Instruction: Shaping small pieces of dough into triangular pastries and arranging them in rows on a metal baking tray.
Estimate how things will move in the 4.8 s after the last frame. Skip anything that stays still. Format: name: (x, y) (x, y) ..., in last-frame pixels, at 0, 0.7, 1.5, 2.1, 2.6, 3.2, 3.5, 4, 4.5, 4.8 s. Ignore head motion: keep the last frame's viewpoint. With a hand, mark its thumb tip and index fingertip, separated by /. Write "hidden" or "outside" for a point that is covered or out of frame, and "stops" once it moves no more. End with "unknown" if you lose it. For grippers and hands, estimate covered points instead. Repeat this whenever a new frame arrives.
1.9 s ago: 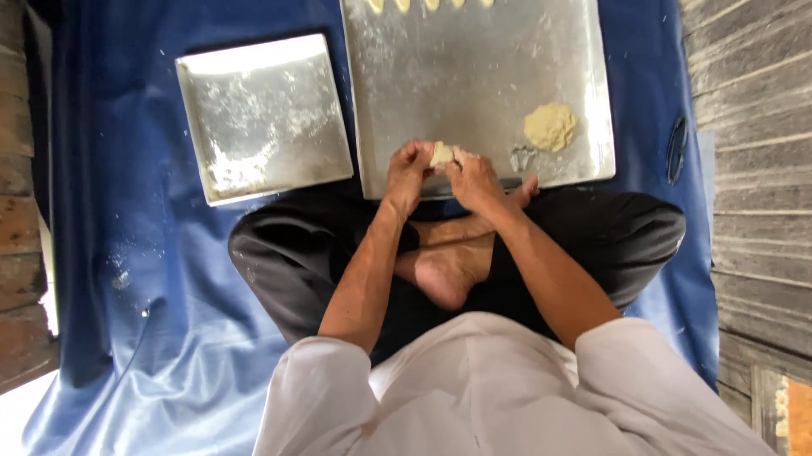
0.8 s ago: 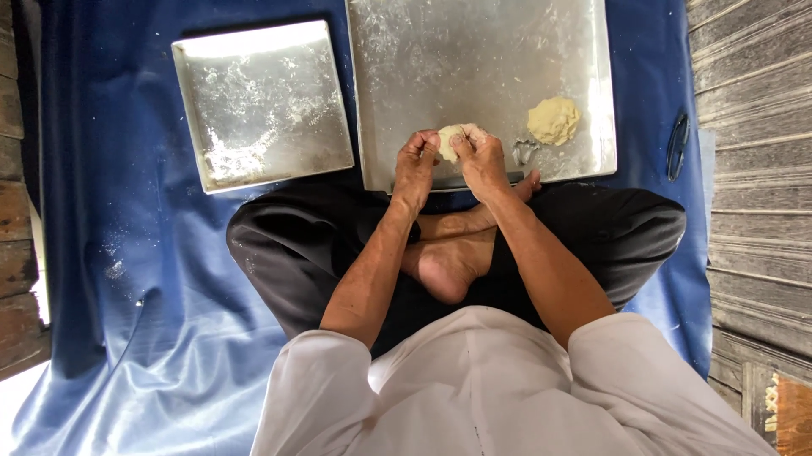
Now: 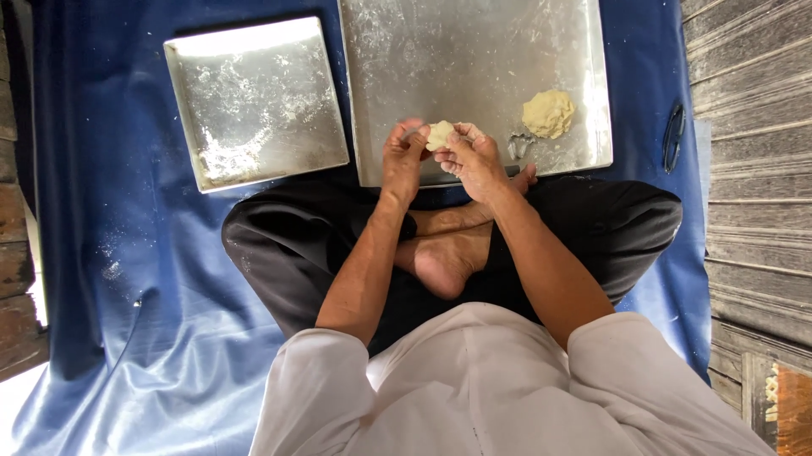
left hand: (425, 128)/(423, 122) (424, 130)/(411, 117) (447, 146)/(438, 131) (427, 136)/(434, 136) (438, 140)/(437, 139) (445, 141)/(435, 131) (429, 135)/(430, 125) (425, 133)/(429, 129) (430, 126)/(435, 132) (436, 127)/(439, 125)
right hand: (453, 131)/(451, 129) (449, 138)/(447, 121) (453, 135)/(448, 134) (450, 138)/(455, 127) (444, 124)/(442, 123) (447, 127)/(446, 114) (443, 128)/(441, 104) (442, 137)/(428, 118) (440, 129)/(450, 117) (430, 139)/(440, 111)

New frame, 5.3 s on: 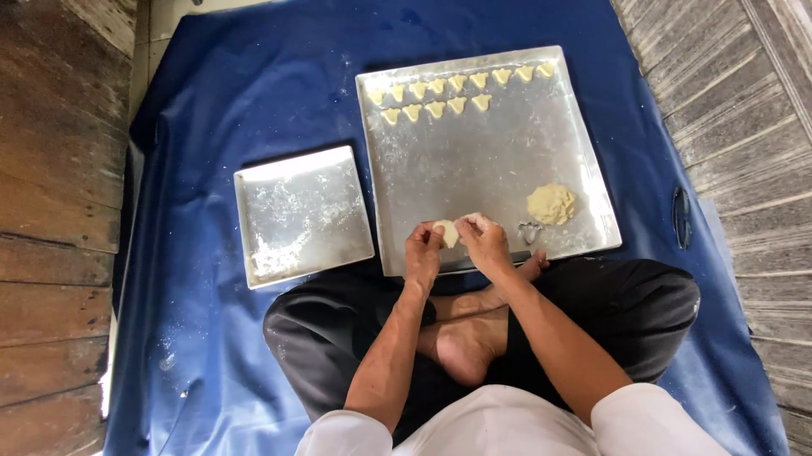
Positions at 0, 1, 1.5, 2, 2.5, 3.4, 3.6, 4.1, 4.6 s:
thin gray rolling pin: (472, 263) (472, 263) (472, 263) (472, 263) (472, 263) (472, 263) (459, 269) (459, 252) (459, 222)
left hand: (439, 225)/(445, 224) (443, 227)/(447, 230) (454, 232)/(454, 232) (437, 226)/(440, 228) (447, 238)/(440, 223) (424, 254)/(429, 238) (431, 276)/(429, 268) (421, 269)/(420, 259) (437, 232)/(422, 211)
right hand: (456, 222)/(459, 222) (453, 228)/(466, 220) (460, 244)/(464, 225) (455, 228)/(453, 228) (451, 229)/(452, 219) (451, 243)/(452, 229) (459, 256)/(468, 255) (460, 254)/(467, 252) (461, 223)/(456, 208)

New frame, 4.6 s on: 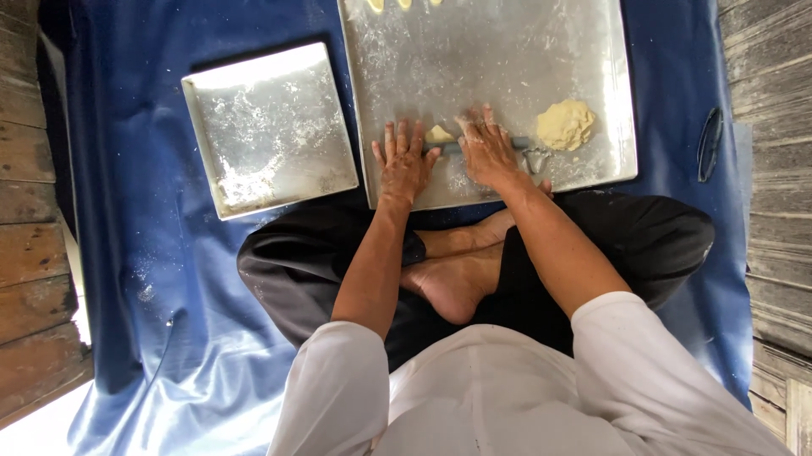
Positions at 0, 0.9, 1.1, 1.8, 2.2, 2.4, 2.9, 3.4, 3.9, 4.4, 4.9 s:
thin gray rolling pin: (459, 147) (454, 117) (452, 124) (452, 166) (452, 164) (454, 153) (455, 104) (455, 119) (460, 162) (453, 130) (445, 106)
left hand: (436, 150)/(418, 124) (440, 165)/(420, 122) (437, 173)/(418, 129) (427, 196)/(418, 158) (431, 187)/(415, 154) (427, 176)/(415, 143) (425, 125)/(413, 105) (423, 136)/(410, 112) (411, 192)/(419, 158) (414, 128)/(399, 101) (412, 115)/(399, 88)
right hand: (464, 140)/(459, 121) (454, 93)/(467, 69) (454, 101)/(468, 73) (455, 145)/(465, 119) (456, 141)/(467, 120) (456, 129)/(467, 107) (457, 87)/(470, 63) (453, 105)/(467, 77) (459, 150)/(468, 125) (458, 127)/(464, 101) (449, 107)/(461, 79)

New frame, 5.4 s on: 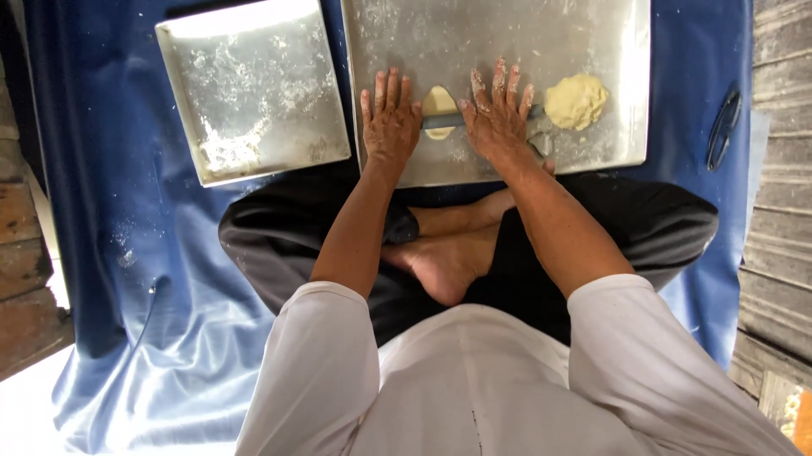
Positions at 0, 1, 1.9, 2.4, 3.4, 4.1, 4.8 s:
thin gray rolling pin: (463, 119) (458, 112) (461, 127) (460, 142) (461, 135) (458, 115) (458, 128)
left hand: (416, 106)/(403, 79) (407, 74)/(400, 36) (419, 116)/(403, 89) (425, 153)/(402, 123) (416, 112)/(405, 80) (414, 70)/(402, 41) (418, 112)/(404, 84)
right hand: (463, 103)/(479, 74) (459, 65)/(475, 29) (465, 113)/(478, 88) (469, 153)/(482, 121) (462, 119)/(475, 88) (459, 75)/(474, 42) (465, 115)/(476, 86)

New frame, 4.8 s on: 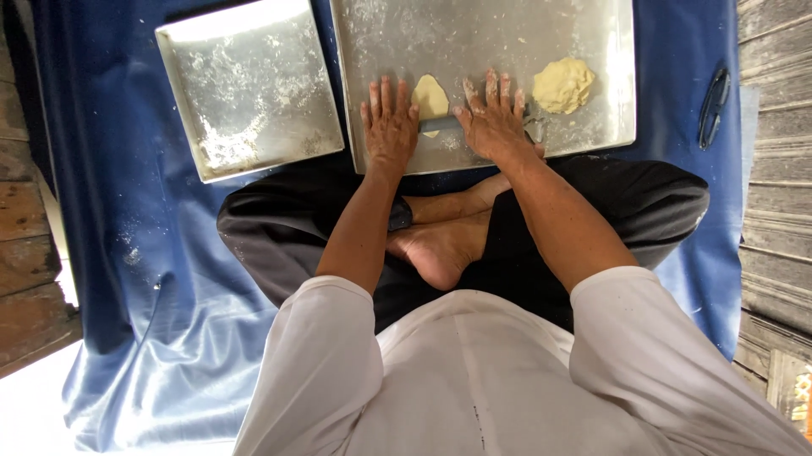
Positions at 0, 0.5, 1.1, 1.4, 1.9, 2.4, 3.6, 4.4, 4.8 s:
thin gray rolling pin: (454, 123) (455, 120) (453, 111) (455, 121) (450, 125) (453, 111) (456, 128) (452, 143) (455, 141)
left hand: (415, 108)/(400, 82) (415, 106)/(400, 74) (417, 71)/(407, 38) (426, 100)/(418, 68) (436, 142)/(421, 92) (423, 113)/(406, 81) (401, 158)/(405, 122) (398, 150)/(398, 136) (403, 150)/(404, 130)
right hand: (460, 108)/(470, 81) (460, 104)/(469, 75) (452, 67)/(466, 28) (456, 98)/(471, 60) (456, 101)/(472, 68) (450, 66)/(468, 35) (456, 123)/(471, 94) (434, 83)/(429, 80) (434, 87)/(431, 86)

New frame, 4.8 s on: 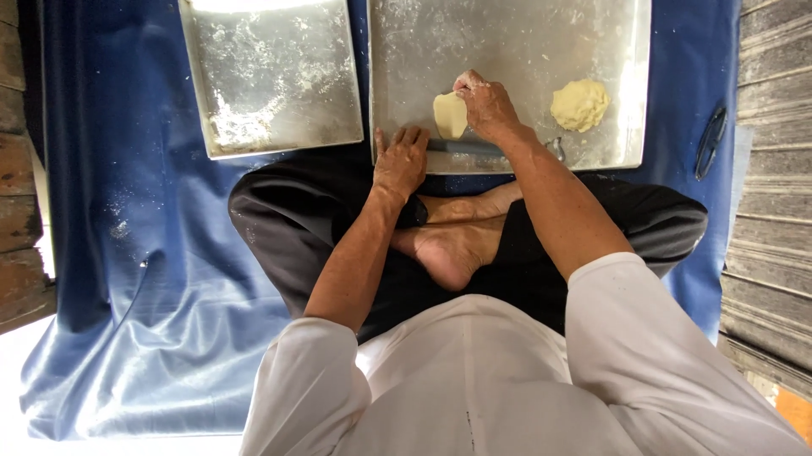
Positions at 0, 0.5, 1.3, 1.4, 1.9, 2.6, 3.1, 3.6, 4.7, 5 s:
small piece of dough: (450, 115) (457, 125) (455, 88) (447, 87) (441, 98) stops
metal cookie cutter: (553, 149) (553, 149) (553, 149) (553, 149) (569, 140) (511, 109) (440, 103) (439, 105) (437, 110) (436, 111)
left hand: (421, 152)/(423, 132) (438, 145)/(430, 106) (437, 132)/(440, 119) (433, 135)/(437, 123) (439, 142)/(439, 137) (440, 132)/(436, 128) (435, 127)/(432, 108) (428, 125)/(431, 111) (425, 106)/(412, 113) (425, 109)/(416, 109)
right hand: (462, 93)/(459, 92) (464, 110)/(464, 108) (561, 63)/(548, 46) (622, 69)/(611, 59) (575, 145)/(579, 145) (522, 108)/(517, 93) (455, 99)/(456, 93) (455, 103)/(454, 100) (448, 107)/(461, 108) (446, 108)/(461, 107)

